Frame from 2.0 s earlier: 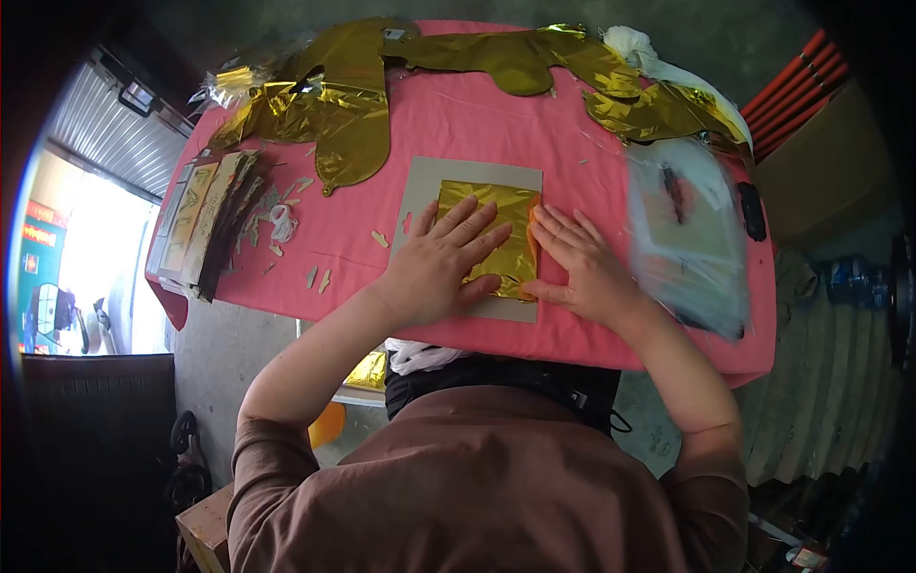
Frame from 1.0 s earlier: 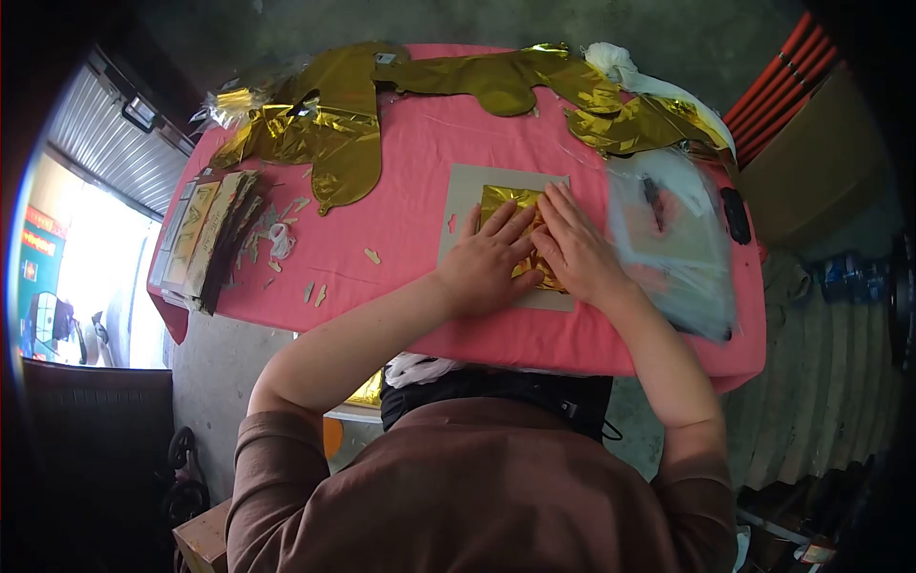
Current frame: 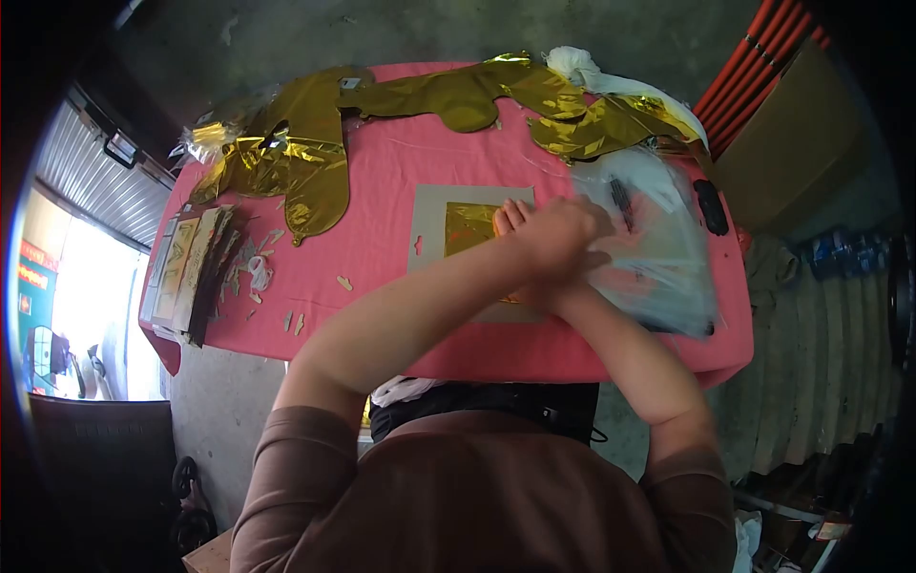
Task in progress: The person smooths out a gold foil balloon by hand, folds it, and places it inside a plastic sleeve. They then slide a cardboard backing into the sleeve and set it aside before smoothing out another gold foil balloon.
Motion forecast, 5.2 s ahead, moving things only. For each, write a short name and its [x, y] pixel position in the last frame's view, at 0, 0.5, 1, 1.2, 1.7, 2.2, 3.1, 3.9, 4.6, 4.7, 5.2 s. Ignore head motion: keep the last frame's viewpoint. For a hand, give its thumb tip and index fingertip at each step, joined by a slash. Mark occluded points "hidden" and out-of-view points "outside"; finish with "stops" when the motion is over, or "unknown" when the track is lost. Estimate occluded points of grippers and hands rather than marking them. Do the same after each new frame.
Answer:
clear plastic sleeve with warning text: [638, 246] [636, 244] [315, 250] [308, 276] [357, 233] [385, 243] [345, 251] [342, 250] [345, 249] [344, 250] [353, 250]
left hand: [593, 247]/[600, 234] [605, 239]/[604, 229] [283, 230]/[286, 226] [266, 272]/[275, 256] [412, 191]/[408, 173] [422, 194]/[426, 183] [399, 218]/[384, 213] [402, 213]/[387, 209] [393, 210]/[391, 200] [394, 215]/[400, 198] [406, 230]/[402, 214]

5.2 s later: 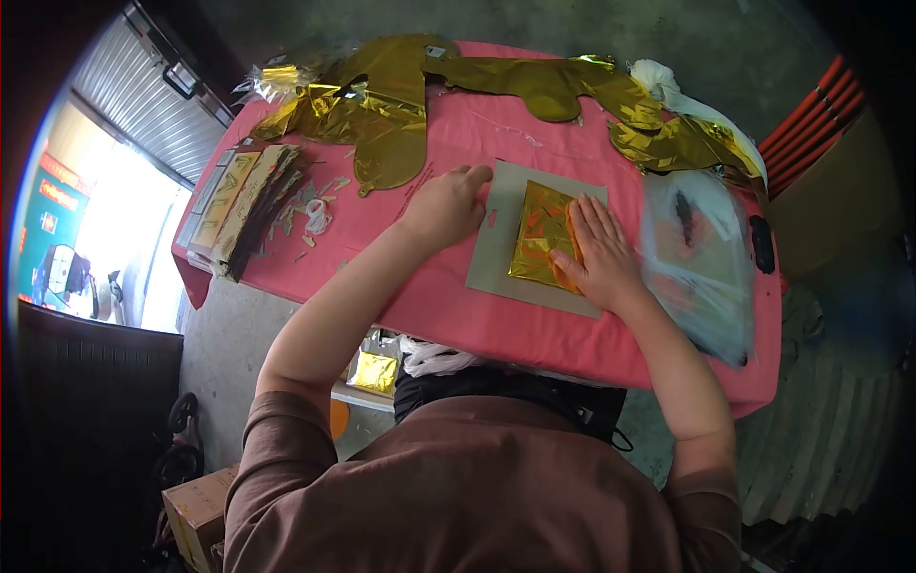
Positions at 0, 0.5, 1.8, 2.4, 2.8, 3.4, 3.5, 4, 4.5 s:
folded gold foil balloon: [554, 238] [553, 237] [558, 242] [557, 241] [559, 242] [559, 243] [559, 242] [501, 236] [488, 236]
gray cardboard backing: [541, 238] [542, 236] [544, 238] [545, 238] [546, 238] [545, 238] [545, 238] [490, 231] [476, 232]
clear plastic sleeve with warning text: [426, 211] [436, 215] [470, 222] [471, 220] [475, 221] [482, 223] [483, 223] [490, 230] [476, 231]
left hand: [483, 202]/[481, 185] [492, 215]/[481, 203] [536, 230]/[526, 220] [527, 235]/[518, 204] [545, 252]/[531, 200] [550, 257]/[534, 202] [553, 255]/[534, 201] [559, 269]/[537, 211] [534, 269]/[515, 212]

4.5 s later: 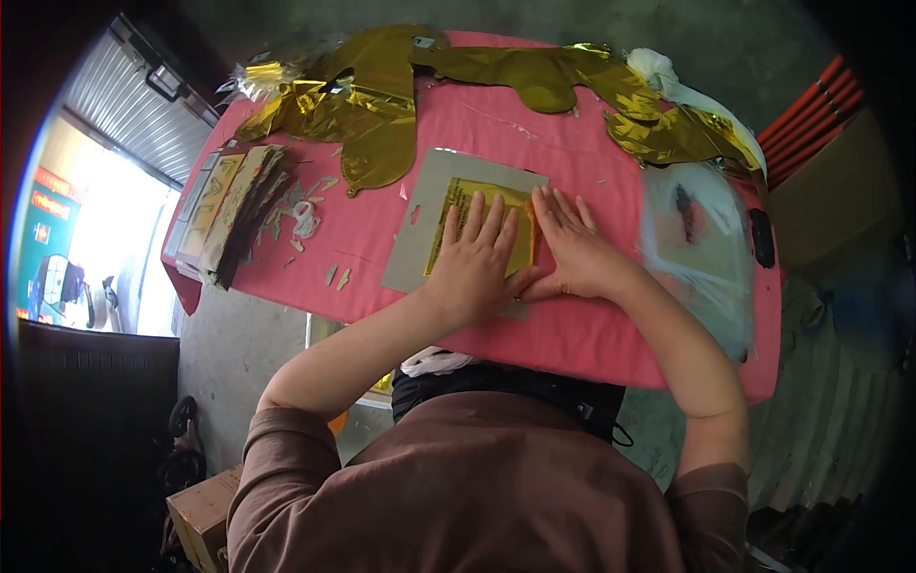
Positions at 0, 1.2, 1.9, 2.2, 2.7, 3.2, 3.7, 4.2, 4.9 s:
gray cardboard backing: [469, 231] [477, 237] [475, 232] [489, 231] [490, 226] [484, 228] stops
clear plastic sleeve with warning text: [469, 231] [477, 239] [475, 235] [489, 232] [490, 228] [484, 230] stops
left hand: [531, 269]/[510, 210] [505, 359]/[524, 322] [506, 363]/[524, 324] [510, 302]/[522, 265] [504, 283]/[509, 242] [504, 280]/[505, 249] [499, 279]/[499, 268] [493, 270]/[492, 261] [496, 283]/[495, 271]
right hand: [527, 296]/[542, 190] [522, 289]/[528, 279] [527, 295]/[531, 292] [660, 217]/[663, 213] [718, 231]/[719, 229] [719, 230]/[723, 228] [716, 248]/[720, 245] [588, 305]/[598, 305] [557, 285]/[568, 283]

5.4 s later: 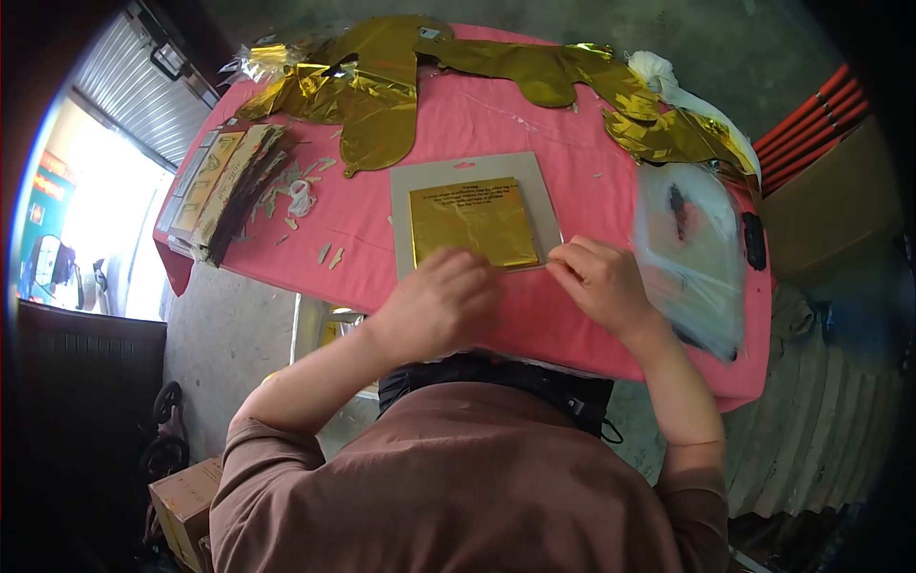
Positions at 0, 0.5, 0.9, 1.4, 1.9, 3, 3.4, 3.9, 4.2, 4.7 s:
folded gold foil balloon: [472, 226] [469, 227] [468, 220] [469, 219] [474, 218] [481, 214] [483, 218] [491, 218] [479, 242] [465, 254]
gray cardboard backing: [474, 218] [469, 219] [469, 210] [471, 212] [476, 209] [481, 205] [485, 208] [495, 210] [484, 233] [471, 246]
clear plastic sleeve with warning text: [474, 219] [470, 220] [469, 211] [471, 213] [476, 211] [481, 207] [485, 210] [495, 211] [484, 234] [471, 247]
left hand: [489, 321]/[499, 289] [489, 345]/[506, 309] [484, 346]/[504, 309] [478, 329]/[490, 299] [483, 265]/[495, 238] [470, 255]/[490, 215] [474, 259]/[493, 215] [474, 281]/[497, 242] [457, 338]/[476, 294] [440, 304]/[440, 296]
right hand: [554, 264]/[560, 260] [500, 276]/[506, 277] [499, 276]/[501, 275] [554, 251]/[565, 250] [549, 284]/[550, 271] [492, 288]/[490, 279] [552, 321]/[561, 307] [621, 351]/[634, 348] [600, 340]/[605, 324] [551, 321]/[549, 305]

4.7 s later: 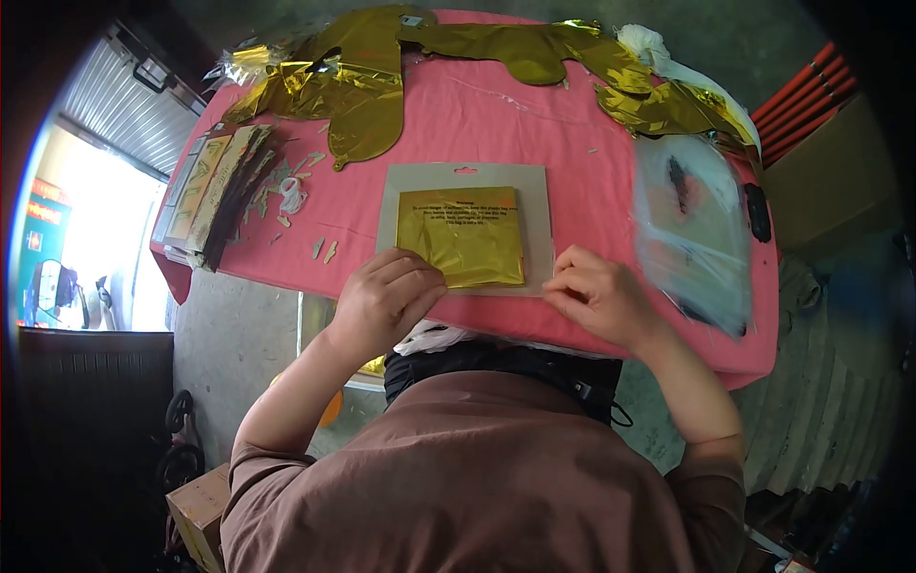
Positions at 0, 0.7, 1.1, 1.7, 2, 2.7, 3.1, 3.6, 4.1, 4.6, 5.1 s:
folded gold foil balloon: [459, 238] [453, 234] [448, 261] [471, 171] [496, 178] [518, 138] [463, 155] [272, 367] [344, 353] [335, 331] [335, 331]
gray cardboard backing: [465, 229] [456, 224] [449, 245] [478, 146] [501, 164] [534, 122] [484, 125] [277, 355] [346, 345] [340, 328] [340, 328]
clear plastic sleeve with warning text: [465, 231] [456, 224] [449, 245] [478, 146] [501, 164] [534, 122] [484, 125] [277, 355] [346, 345] [340, 328] [340, 328]
left hand: [437, 292]/[436, 283] [396, 275]/[373, 259] [396, 319]/[373, 326] [389, 217]/[382, 223] [423, 187]/[424, 175] [418, 173]/[423, 160] [404, 214]/[409, 194] [268, 384]/[270, 387] [329, 367]/[334, 377] [218, 319]/[214, 315] [327, 155]/[328, 133]
right hand: [553, 302]/[550, 285] [546, 274]/[572, 265] [551, 284]/[573, 270] [579, 250]/[579, 245] [580, 216]/[587, 207] [581, 204]/[578, 207] [538, 249]/[533, 249] [541, 218]/[540, 222] [542, 215]/[538, 216] [525, 267]/[517, 259] unknown

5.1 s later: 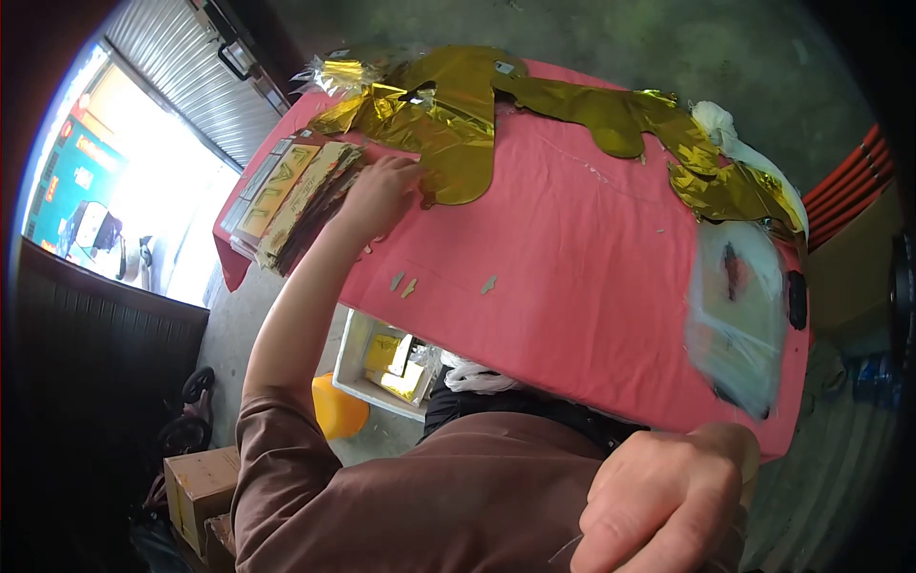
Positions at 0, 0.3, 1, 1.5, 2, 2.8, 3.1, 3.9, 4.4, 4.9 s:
large shaped gold foil balloon: [445, 125] [442, 125] [441, 122] [435, 101] [443, 89] [431, 110] [434, 106] [411, 83] hidden hidden
left hand: [418, 192]/[422, 171] [446, 200]/[446, 182] [439, 184]/[431, 178] [398, 67]/[395, 66] [441, 102]/[436, 108] [408, 93]/[407, 100] [443, 141]/[443, 145] [404, 45]/[399, 48] unknown
right hand: outside outside [577, 272]/[580, 275] [464, 178]/[463, 154] [485, 159]/[480, 137] [472, 175]/[477, 173] [448, 163]/[446, 153] [427, 147]/[425, 127] unknown

